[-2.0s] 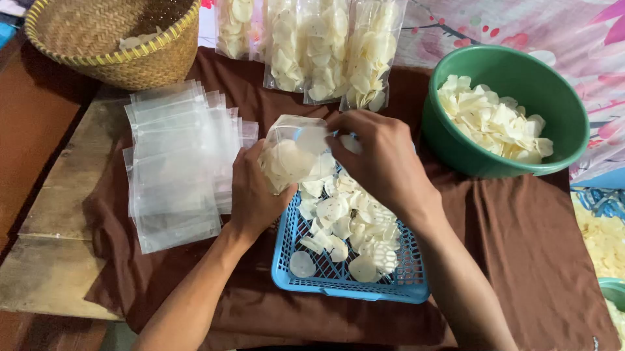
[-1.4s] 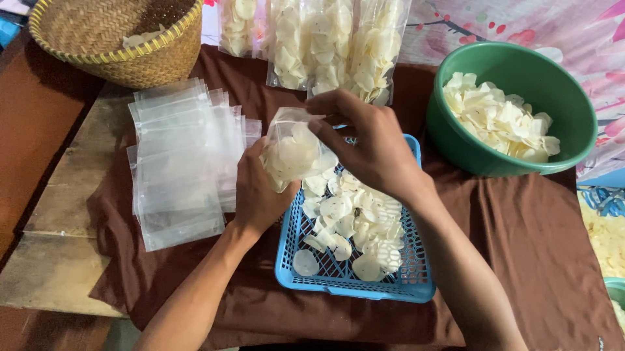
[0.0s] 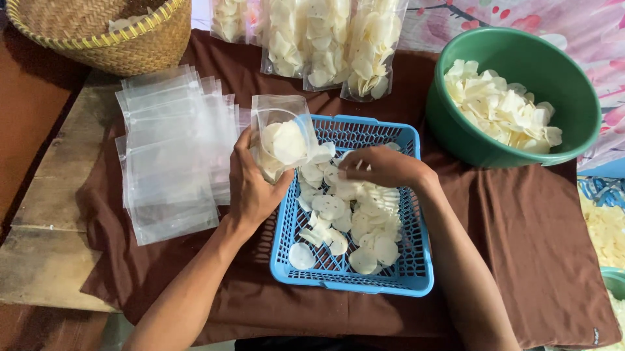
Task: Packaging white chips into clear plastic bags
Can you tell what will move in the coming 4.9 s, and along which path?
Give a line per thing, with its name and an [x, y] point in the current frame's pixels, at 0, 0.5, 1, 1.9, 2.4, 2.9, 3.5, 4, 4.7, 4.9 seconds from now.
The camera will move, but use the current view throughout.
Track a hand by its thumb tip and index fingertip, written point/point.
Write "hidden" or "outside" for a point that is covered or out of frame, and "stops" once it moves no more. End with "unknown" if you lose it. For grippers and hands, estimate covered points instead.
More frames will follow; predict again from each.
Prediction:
clear plastic bag of chips: [284, 139] [285, 141] [286, 141] [295, 156] [292, 156] [294, 154] [292, 152] [290, 154] [272, 139] [271, 139]
pinch of white chips: hidden hidden [356, 149] [319, 151] hidden hidden hidden hidden hidden hidden
left hand: [292, 166]/[254, 128] [292, 168]/[255, 131] [292, 169]/[256, 130] [301, 174]/[272, 136] [297, 178]/[272, 136] [293, 176]/[269, 135] [295, 177]/[269, 134] [294, 177]/[269, 134] [291, 167]/[252, 128] [292, 165]/[250, 126]
right hand: [346, 179]/[345, 171] [355, 184]/[344, 160] [364, 165]/[359, 143] [328, 134]/[324, 144] [312, 131]/[316, 143] [323, 130]/[318, 137] [311, 127]/[303, 137] [315, 159]/[304, 151] [370, 131]/[355, 116] [376, 215]/[373, 165]

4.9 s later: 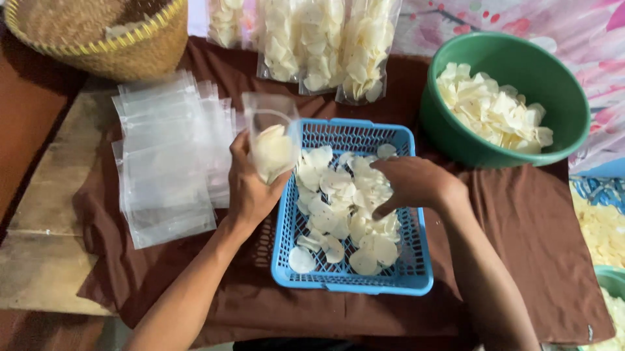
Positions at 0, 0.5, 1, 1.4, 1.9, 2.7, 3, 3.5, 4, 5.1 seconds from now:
clear plastic bag of chips: [272, 141] [282, 146] [282, 146] [281, 147] [283, 146] [293, 158] [291, 161] [291, 160] [293, 159] [283, 148]
pinch of white chips: hidden hidden hidden hidden [324, 156] [337, 143] [308, 154] hidden hidden hidden
left hand: [292, 167]/[251, 129] [296, 173]/[257, 133] [295, 172]/[256, 132] [295, 171]/[256, 133] [294, 171]/[256, 133] [299, 176]/[267, 139] [292, 175]/[269, 141] [293, 178]/[269, 140] [295, 176]/[270, 142] [301, 177]/[263, 135]
right hand: [376, 216]/[373, 167] [362, 168]/[347, 146] [360, 199]/[351, 172] [349, 165]/[339, 157] [333, 170]/[319, 169] [321, 153]/[325, 135] [300, 162]/[308, 158] [300, 154]/[307, 144] [300, 166]/[303, 155] [304, 180]/[301, 165]

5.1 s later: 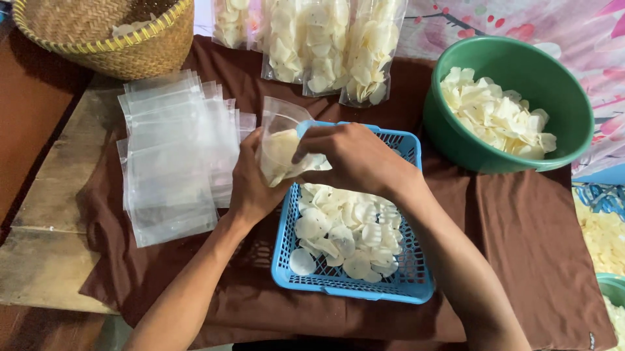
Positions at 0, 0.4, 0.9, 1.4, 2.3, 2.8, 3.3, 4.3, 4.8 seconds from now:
clear plastic bag of chips: [283, 145] [282, 146] [283, 147] [284, 145] [274, 141] [276, 142] [276, 142] [299, 162] [301, 166]
pinch of white chips: hidden hidden hidden hidden [350, 174] [366, 156] [351, 182] [328, 149] hidden
left hand: [302, 174]/[264, 132] [297, 173]/[262, 126] [294, 175]/[260, 128] [297, 174]/[258, 125] [292, 167]/[252, 126] [294, 168]/[255, 127] [293, 169]/[255, 126] [295, 177]/[277, 140] [291, 180]/[280, 140]
right hand: [305, 177]/[302, 162] [294, 176]/[297, 178] [294, 177]/[294, 153] [294, 177]/[286, 150] [345, 186]/[338, 169] [358, 161]/[348, 153] [349, 194]/[344, 175] [339, 150]/[342, 150] [336, 155]/[318, 157]

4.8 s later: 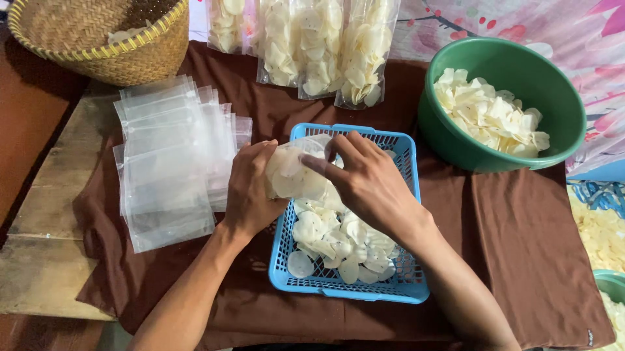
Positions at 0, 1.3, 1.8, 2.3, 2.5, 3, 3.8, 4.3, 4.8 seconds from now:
clear plastic bag of chips: [296, 170] [287, 152] [285, 152] [288, 153] [287, 154] [288, 154] [290, 158] [301, 168] [293, 160]
left hand: [287, 183]/[275, 144] [290, 174]/[254, 134] [288, 174]/[254, 139] [292, 173]/[259, 138] [291, 174]/[258, 138] [290, 174]/[258, 138] [288, 178]/[263, 140] [290, 178]/[276, 143] [286, 178]/[267, 142]
right hand: [329, 158]/[312, 161] [343, 180]/[329, 167] [345, 170]/[338, 159] [356, 162]/[347, 144] [367, 161]/[350, 139] [354, 177]/[355, 177] [354, 148]/[351, 143] [326, 141]/[336, 148] [333, 146]/[338, 138]

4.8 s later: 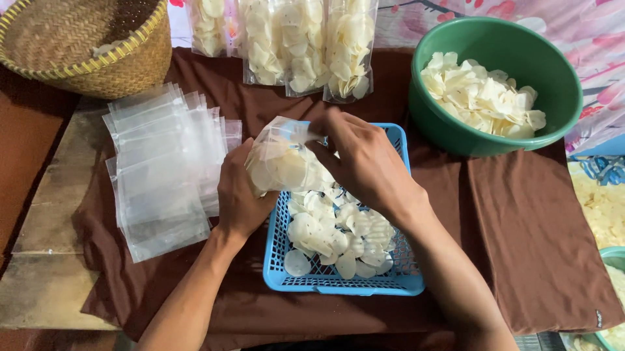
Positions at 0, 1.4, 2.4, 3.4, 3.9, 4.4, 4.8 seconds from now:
clear plastic bag of chips: [281, 159] [251, 143] [265, 142] [281, 161] [287, 163] [287, 167] [293, 169]
pinch of white chips: hidden hidden [343, 143] [356, 126] [339, 155] [319, 151] hidden
left hand: [276, 177]/[252, 143] [275, 170]/[233, 140] [277, 172]/[240, 139] [280, 176]/[248, 142] [280, 177]/[254, 145] [281, 181]/[258, 145] [287, 182]/[263, 148]
right hand: [314, 142]/[318, 134] [334, 189]/[323, 162] [341, 149]/[343, 149] [361, 134]/[364, 126] [329, 140]/[332, 146] [320, 167]/[314, 159] [322, 148]/[320, 158]

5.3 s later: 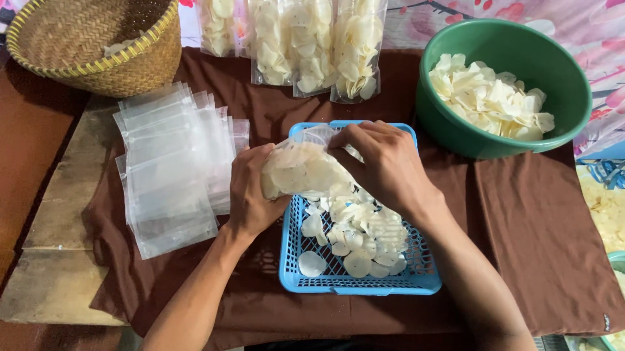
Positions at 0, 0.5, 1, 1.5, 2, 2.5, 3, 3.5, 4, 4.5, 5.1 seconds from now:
clear plastic bag of chips: [303, 166] [303, 165] [300, 167] [301, 163] [301, 167] [298, 168] [289, 155] [277, 140] [278, 142] [295, 162] [296, 164]
pinch of white chips: hidden hidden hidden hidden hidden hidden hidden hidden hidden [355, 160] [337, 145]
left hand: [296, 181]/[274, 147] [294, 182]/[272, 149] [297, 183]/[274, 149] [294, 182]/[273, 147] [297, 184]/[274, 148] [294, 185]/[276, 147] [290, 175]/[251, 136] [286, 171]/[257, 134] [286, 172]/[257, 137] [292, 181]/[265, 144] [298, 175]/[264, 143]
right hand: [333, 147]/[337, 147] [338, 145]/[335, 152] [330, 142]/[335, 153] [328, 146]/[332, 162] [335, 140]/[328, 150] [329, 156]/[321, 166] [353, 141]/[323, 132] [378, 188]/[371, 162] [353, 163]/[350, 149] [357, 160]/[350, 152] [347, 147]/[346, 133]

